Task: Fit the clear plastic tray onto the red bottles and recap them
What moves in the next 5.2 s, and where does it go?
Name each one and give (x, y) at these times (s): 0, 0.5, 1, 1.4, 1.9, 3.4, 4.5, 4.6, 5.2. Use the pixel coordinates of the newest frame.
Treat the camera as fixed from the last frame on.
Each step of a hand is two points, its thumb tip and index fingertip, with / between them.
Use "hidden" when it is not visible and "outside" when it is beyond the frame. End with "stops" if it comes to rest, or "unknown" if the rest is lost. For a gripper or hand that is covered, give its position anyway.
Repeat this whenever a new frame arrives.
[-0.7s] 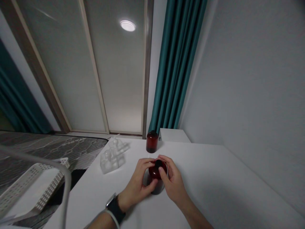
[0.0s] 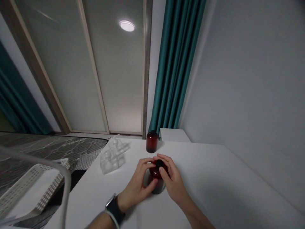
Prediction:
red bottle with black cap: (157, 176) (158, 176) (157, 172) (160, 157) (162, 149) (162, 149) (162, 149) (162, 148) (152, 145)
red bottle with black cap: (152, 142) (152, 142) (152, 142) (152, 142) (152, 142) (152, 142) (151, 143) (151, 143) (139, 141)
clear square pump bottle: (112, 162) (112, 162) (112, 162) (112, 162) (112, 162) (115, 163) (133, 177) stops
clear square pump bottle: (119, 147) (119, 147) (119, 147) (119, 147) (119, 147) (123, 149) (146, 162) stops
left hand: (154, 178)/(157, 167) (155, 180)/(158, 168) (151, 177)/(154, 165) (148, 173)/(153, 165) (149, 175)/(155, 168) (116, 153)/(120, 148) (152, 135)/(152, 131) (155, 135)/(153, 132) (140, 133)/(143, 134)
right hand: (161, 166)/(159, 156) (160, 165)/(162, 160) (157, 167)/(159, 154) (161, 151)/(162, 143) (164, 142)/(164, 136) (163, 143)/(164, 136) (163, 143)/(162, 137) (163, 143)/(161, 137) (153, 140)/(152, 135)

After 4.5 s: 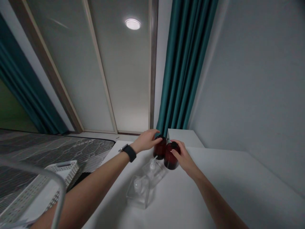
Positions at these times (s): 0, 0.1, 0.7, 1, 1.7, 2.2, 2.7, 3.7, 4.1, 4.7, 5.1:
red bottle with black cap: (172, 156) (172, 155) (161, 150) (150, 148) (141, 147) (139, 146) (129, 141) stops
red bottle with black cap: (160, 148) (159, 148) (146, 146) (136, 145) (131, 145) (128, 145) (119, 141) (117, 139) stops
left hand: (161, 139)/(160, 135) (163, 140)/(162, 136) (147, 137)/(150, 138) (134, 137)/(139, 138) (130, 137)/(134, 135) (128, 136)/(129, 135) (119, 134)/(120, 133) (117, 133)/(119, 132) (117, 133)/(119, 132) (117, 133)/(119, 132) (118, 133)/(120, 126)
right hand: (173, 149)/(171, 142) (173, 150)/(171, 142) (162, 146)/(160, 139) (152, 142)/(149, 138) (139, 138)/(141, 136) (139, 139)/(138, 137) (129, 135)/(129, 133) (128, 134)/(128, 132) (128, 134)/(128, 132) (127, 133)/(127, 132) (130, 134)/(129, 127)

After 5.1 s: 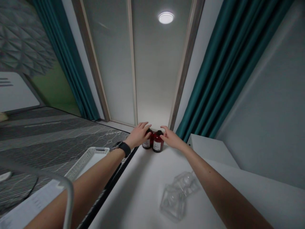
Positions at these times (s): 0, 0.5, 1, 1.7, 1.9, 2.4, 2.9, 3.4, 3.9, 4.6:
clear square pump bottle: (173, 202) (173, 202) (174, 199) (166, 190) (165, 187) (165, 182) stops
clear square pump bottle: (187, 184) (187, 184) (187, 184) (187, 188) (185, 189) (185, 188) (182, 187) stops
left hand: (150, 133)/(152, 126) (167, 161)/(167, 163) (178, 224)/(177, 186) (168, 202)/(170, 178) (167, 197)/(168, 174) (164, 188)/(164, 169) (173, 184)/(170, 171) (169, 180)/(166, 173) (165, 179)/(169, 172) (166, 180)/(169, 169)
right hand: (161, 136)/(159, 128) (170, 149)/(166, 145) (201, 167)/(197, 156) (185, 191)/(187, 177) (182, 197)/(185, 173) (179, 198)/(185, 176) (178, 196)/(182, 176) (178, 196)/(181, 177) (179, 195)/(182, 177) (180, 197)/(183, 173)

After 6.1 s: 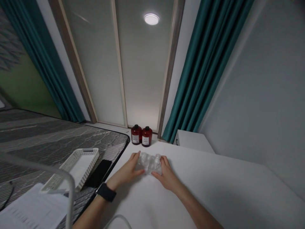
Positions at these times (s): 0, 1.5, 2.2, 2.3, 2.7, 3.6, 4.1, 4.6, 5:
clear square pump bottle: (144, 163) (130, 146) stops
clear square pump bottle: (156, 165) (141, 147) stops
left hand: (143, 169)/(143, 152) (133, 153)/(128, 143) (133, 153)/(128, 143) (133, 153)/(127, 142) (130, 154)/(124, 142) (167, 174)/(170, 171) (161, 173)/(164, 174) (162, 175)/(166, 176) (163, 176)/(167, 178)
right hand: (154, 172)/(154, 158) (138, 152)/(143, 142) (138, 153)/(143, 141) (139, 153)/(144, 141) (142, 156)/(147, 142) (174, 180)/(172, 169) (178, 185)/(172, 178) stops

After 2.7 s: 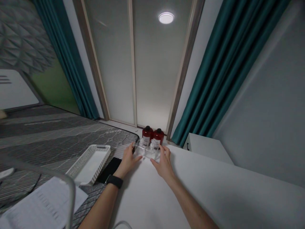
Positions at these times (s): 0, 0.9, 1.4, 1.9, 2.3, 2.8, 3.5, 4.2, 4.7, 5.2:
left hand: (141, 156)/(135, 142) (180, 183)/(184, 180) (173, 181)/(176, 182) (174, 182)/(178, 185) (175, 185)/(180, 187) (175, 189)/(181, 190) (175, 190)/(180, 190) (170, 182)/(172, 181) (145, 157)/(146, 153) (145, 158)/(145, 149)
right hand: (153, 159)/(158, 145) (188, 190)/(185, 178) (192, 196)/(186, 188) (191, 197)/(185, 189) (192, 197)/(184, 189) (193, 198)/(186, 189) (192, 198)/(186, 189) (191, 199)/(185, 189) (172, 203)/(164, 194) (156, 158)/(156, 147)

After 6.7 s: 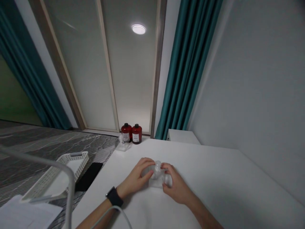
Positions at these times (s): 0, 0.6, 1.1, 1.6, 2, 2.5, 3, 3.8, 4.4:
clear square pump bottle: (158, 176) (162, 173) (161, 173) (162, 172) (161, 172) (160, 172) (161, 172) stops
left hand: (153, 171)/(157, 165) (161, 167)/(165, 165) (160, 169)/(163, 167) (161, 168)/(163, 167) (160, 168)/(161, 167) (160, 170)/(156, 168) (161, 174)/(157, 168) (161, 179)/(161, 162) (161, 179)/(161, 163)
right hand: (166, 185)/(160, 169) (167, 182)/(162, 167) (167, 183)/(162, 169) (166, 183)/(162, 169) (164, 182)/(161, 170) (164, 182)/(162, 169) (166, 176)/(163, 167) (167, 170)/(166, 158) (168, 171)/(165, 159)

